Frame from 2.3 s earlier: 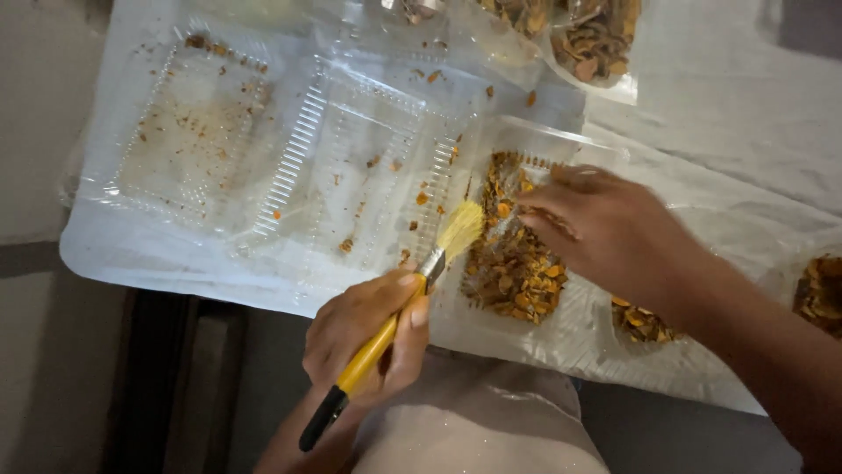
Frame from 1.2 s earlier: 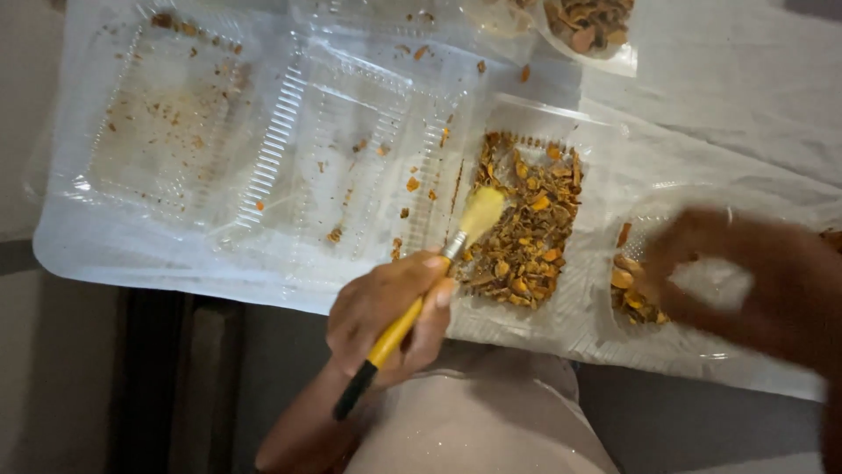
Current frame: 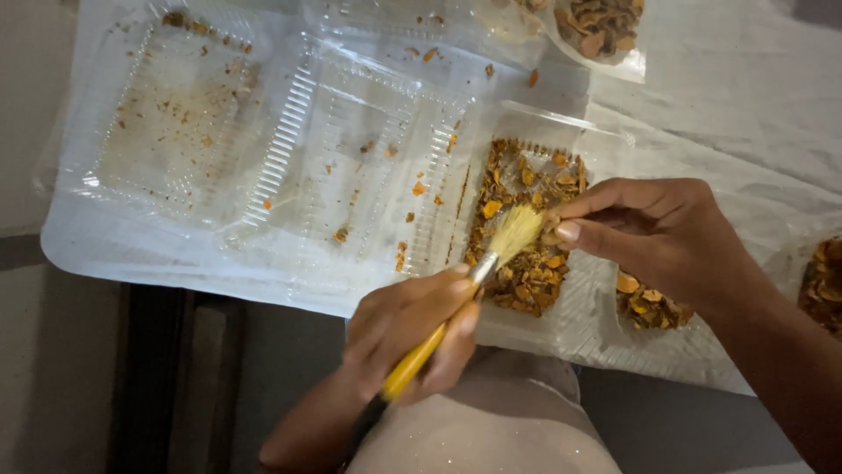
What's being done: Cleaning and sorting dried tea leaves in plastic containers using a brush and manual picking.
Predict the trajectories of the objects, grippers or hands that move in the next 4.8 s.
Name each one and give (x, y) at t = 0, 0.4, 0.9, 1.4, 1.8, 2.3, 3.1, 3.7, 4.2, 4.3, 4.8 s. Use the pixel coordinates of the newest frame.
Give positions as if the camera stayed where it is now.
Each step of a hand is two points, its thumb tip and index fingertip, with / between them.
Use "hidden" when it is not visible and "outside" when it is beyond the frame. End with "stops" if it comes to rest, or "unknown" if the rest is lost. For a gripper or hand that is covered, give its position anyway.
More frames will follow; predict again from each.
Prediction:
yellow-handled paintbrush: (438, 336) (425, 319) (372, 323) (472, 316) (456, 327) (386, 314) (430, 345) (489, 326) (461, 310) (458, 310) (450, 312)
pinch of dried leaves: (550, 230) (630, 277) hidden hidden hidden hidden hidden hidden hidden hidden hidden
pinch of dried leaves: hidden hidden hidden hidden hidden hidden (554, 242) (578, 246) hidden hidden hidden
left hand: (471, 306)/(464, 292) (450, 293)/(448, 282) (398, 297)/(391, 280) (480, 305)/(478, 304) (473, 308)/(473, 295) (412, 293)/(407, 269) (454, 314)/(450, 302) (508, 321)/(505, 311) (479, 306)/(470, 283) (478, 310)/(468, 284) (471, 309)/(461, 285)
right hand: (570, 238)/(556, 217) (645, 293)/(624, 281) (504, 229)/(491, 205) (564, 230)/(545, 228) (573, 235)/(567, 249) (679, 303)/(672, 278) (579, 247)/(568, 231) (601, 248)/(586, 243) (612, 265)/(604, 237) (581, 236)/(580, 211) (568, 227)/(567, 216)

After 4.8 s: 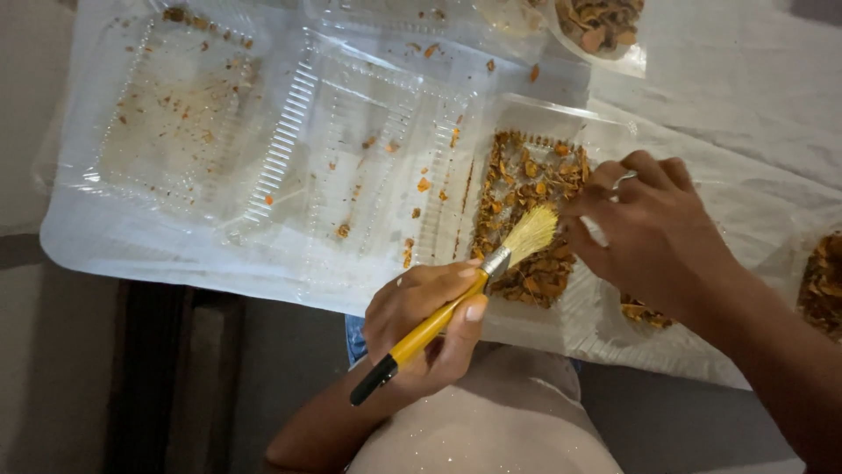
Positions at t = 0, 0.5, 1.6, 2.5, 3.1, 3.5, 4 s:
yellow-handled paintbrush: (455, 304) (464, 336) (438, 326) (433, 328) (421, 344) (443, 341) (466, 338)
pinch of dried leaves: hidden hidden hidden hidden hidden (554, 251) (590, 253)
left hand: (476, 301)/(465, 277) (496, 325)/(491, 317) (462, 305)/(453, 292) (458, 303)/(456, 295) (443, 324)/(441, 305) (462, 326)/(456, 326) (487, 324)/(484, 316)
right hand: (569, 222)/(568, 211) (582, 227)/(570, 226) (534, 285)/(533, 266) (675, 294)/(661, 279) (507, 274)/(528, 260) (564, 262)/(558, 244) (610, 263)/(606, 254)

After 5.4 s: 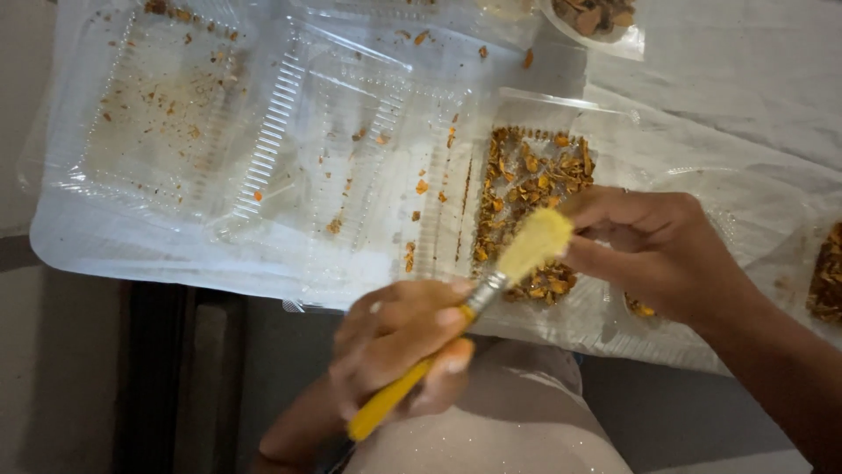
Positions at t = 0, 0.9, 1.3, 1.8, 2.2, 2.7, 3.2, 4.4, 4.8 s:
yellow-handled paintbrush: (445, 341) (430, 319) (416, 316) (406, 317) (411, 319) (443, 334) (488, 324) (439, 337) (469, 357)
pinch of dried leaves: hidden hidden hidden hidden hidden (552, 219) (573, 234) hidden hidden
left hand: (463, 334)/(453, 317) (458, 301)/(458, 300) (441, 295)/(435, 276) (431, 295)/(424, 278) (438, 298)/(431, 279) (467, 312)/(467, 305) (496, 317)/(493, 306) (468, 317)/(460, 300) (484, 328)/(479, 322)
right hand: (565, 252)/(549, 237) (668, 263)/(647, 246) (631, 256)/(628, 230) (555, 225)/(556, 215) (549, 227)/(546, 219) (573, 239)/(560, 212) (578, 251)/(567, 228) (576, 238)/(572, 222) (582, 239)/(577, 225)

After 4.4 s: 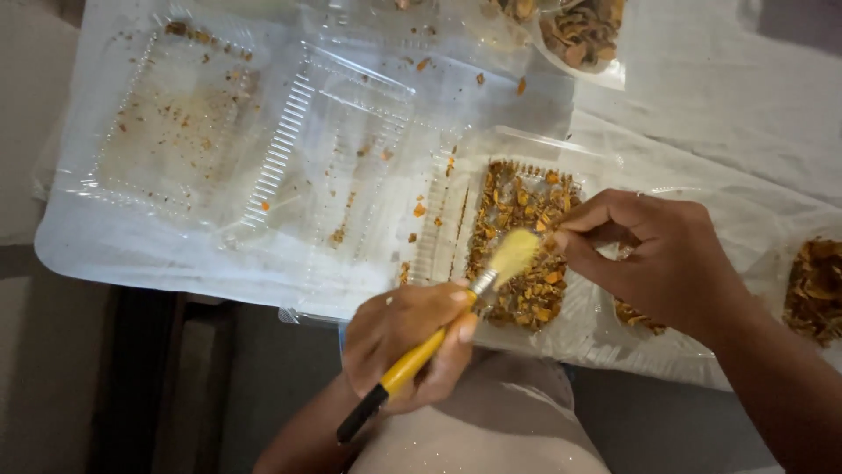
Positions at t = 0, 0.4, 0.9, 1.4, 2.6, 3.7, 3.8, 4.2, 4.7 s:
yellow-handled paintbrush: (438, 336) (466, 355) (416, 319) (423, 325) (424, 344) (391, 350) (404, 351) (438, 352) (406, 329)
pinch of dried leaves: (549, 241) (559, 238) (642, 299) hidden hidden hidden hidden hidden hidden
pinch of dried leaves: hidden hidden hidden hidden hidden (539, 244) (545, 250) (572, 266) hidden
left hand: (465, 318)/(458, 301) (480, 329)/(476, 321) (441, 303)/(432, 286) (447, 311)/(436, 294) (448, 320)/(448, 305) (412, 342)/(402, 320) (428, 339)/(415, 324) (459, 342)/(461, 331) (435, 311)/(428, 298)
right hand: (564, 249)/(560, 235) (570, 250)/(565, 237) (652, 305)/(653, 294) (543, 226)/(540, 214) (640, 281)/(618, 262) (549, 259)/(538, 244) (560, 261)/(548, 252) (590, 282)/(577, 270) (674, 322)/(654, 298)

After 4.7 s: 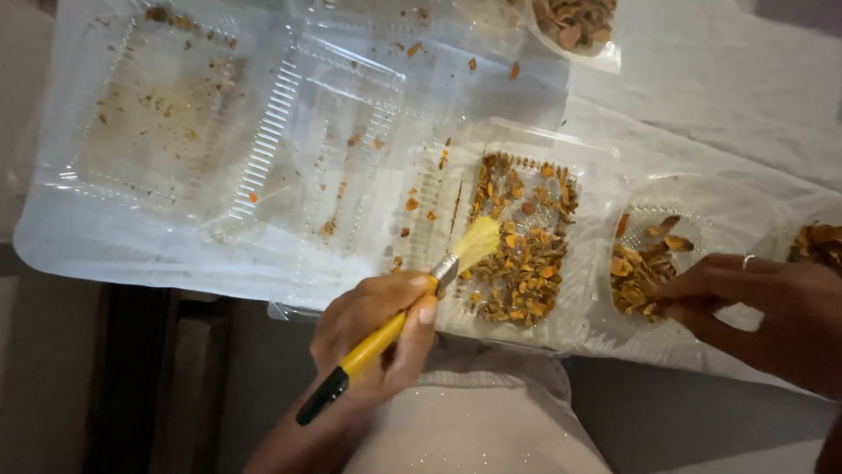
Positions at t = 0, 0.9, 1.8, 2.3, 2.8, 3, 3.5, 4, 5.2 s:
yellow-handled paintbrush: (399, 320) (387, 341) (421, 331) (393, 321) (401, 310) (401, 312) (419, 349) (440, 323) (385, 304)
left hand: (427, 301)/(421, 288) (413, 322)/(407, 304) (441, 308)/(439, 294) (419, 303)/(412, 283) (424, 294)/(417, 277) (423, 295)/(417, 279) (444, 317)/(432, 326) (465, 312)/(467, 298) (407, 285)/(401, 270)
right hand: (672, 309)/(652, 285) (541, 263)/(527, 243) (644, 280)/(632, 274) (551, 283)/(544, 223) (506, 269)/(496, 255) (505, 283)/(485, 253) (557, 259)/(543, 227) (579, 255)/(562, 228) (477, 286)/(479, 238)

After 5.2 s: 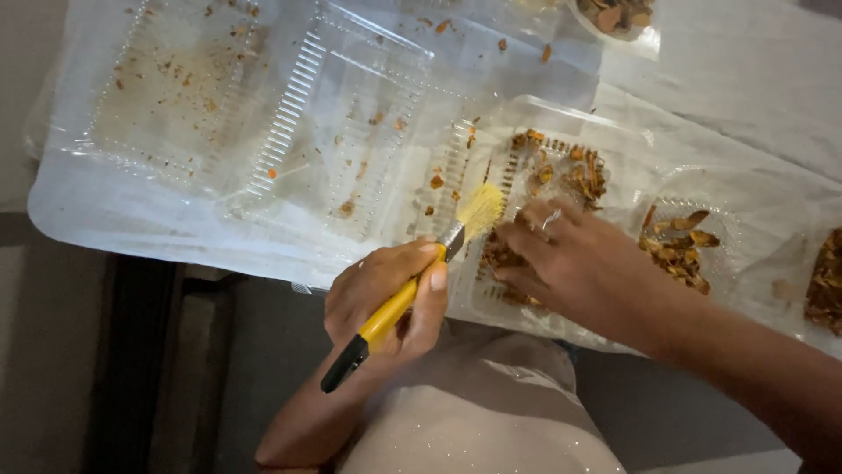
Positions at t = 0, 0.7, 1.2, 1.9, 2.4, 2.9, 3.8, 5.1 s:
yellow-handled paintbrush: (413, 287) (471, 337) (491, 326) (424, 293) (424, 299) (434, 306) (481, 315) (432, 298)
left hand: (437, 269)/(431, 252) (487, 321)/(483, 309) (518, 313)/(524, 301) (452, 276)/(449, 260) (454, 280)/(449, 260) (464, 291)/(459, 270) (503, 304)/(513, 286) (456, 287)/(449, 268)
right hand: (499, 275)/(502, 226) (593, 263)/(577, 231) (606, 241)/(582, 214) (711, 277)/(695, 263) (571, 291)/(574, 241) (567, 296)/(547, 276) (619, 225)/(605, 222) (584, 223)/(574, 174)

